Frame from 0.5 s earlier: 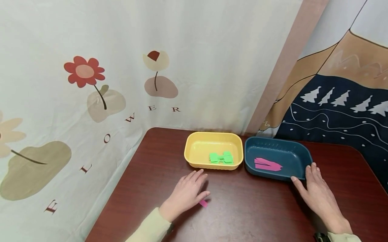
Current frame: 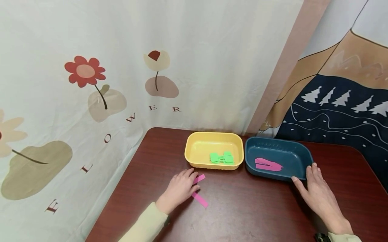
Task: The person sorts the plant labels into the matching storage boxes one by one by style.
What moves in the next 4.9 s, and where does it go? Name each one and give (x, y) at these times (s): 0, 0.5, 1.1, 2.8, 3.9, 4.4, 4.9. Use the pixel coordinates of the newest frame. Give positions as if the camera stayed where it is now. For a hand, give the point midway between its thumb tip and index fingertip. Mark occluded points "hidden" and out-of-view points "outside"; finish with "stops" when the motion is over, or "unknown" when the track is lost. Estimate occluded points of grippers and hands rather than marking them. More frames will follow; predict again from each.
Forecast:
pink plastic plant label: (199, 179) (200, 178) (200, 181) (199, 182) (199, 183) (203, 179) (216, 175)
left hand: (193, 181) (190, 181) (189, 181) (186, 182) (186, 180) (190, 179) (206, 175)

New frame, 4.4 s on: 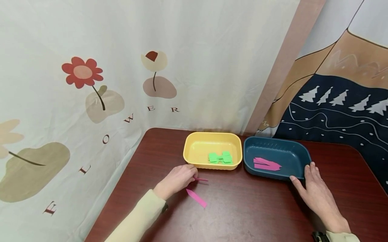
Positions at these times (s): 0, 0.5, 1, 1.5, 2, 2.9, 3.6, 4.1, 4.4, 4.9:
pink plastic plant label: (201, 179) (214, 175) (238, 176) (264, 172) (273, 162) (271, 165) (273, 165) hidden hidden hidden
left hand: (189, 179) (204, 175) (227, 174) (251, 171) (261, 161) (261, 163) (265, 158) (260, 163) (252, 167) (233, 177)

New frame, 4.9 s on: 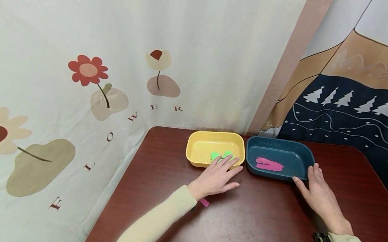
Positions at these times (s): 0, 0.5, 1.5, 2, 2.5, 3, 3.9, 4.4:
pink plastic plant label: (204, 202) (204, 202) (204, 202) (200, 201) (202, 199) (202, 200) (225, 189) (239, 180)
left hand: (236, 177) (224, 187) (199, 200) (195, 199) (193, 199) (194, 199) (216, 189) (230, 181)

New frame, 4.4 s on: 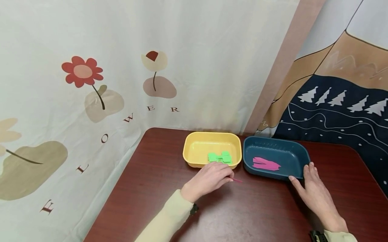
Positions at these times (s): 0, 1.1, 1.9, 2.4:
pink plastic plant label: (235, 179) (268, 164) (271, 165) (272, 165)
left hand: (227, 181) (258, 164) (263, 163) (264, 161)

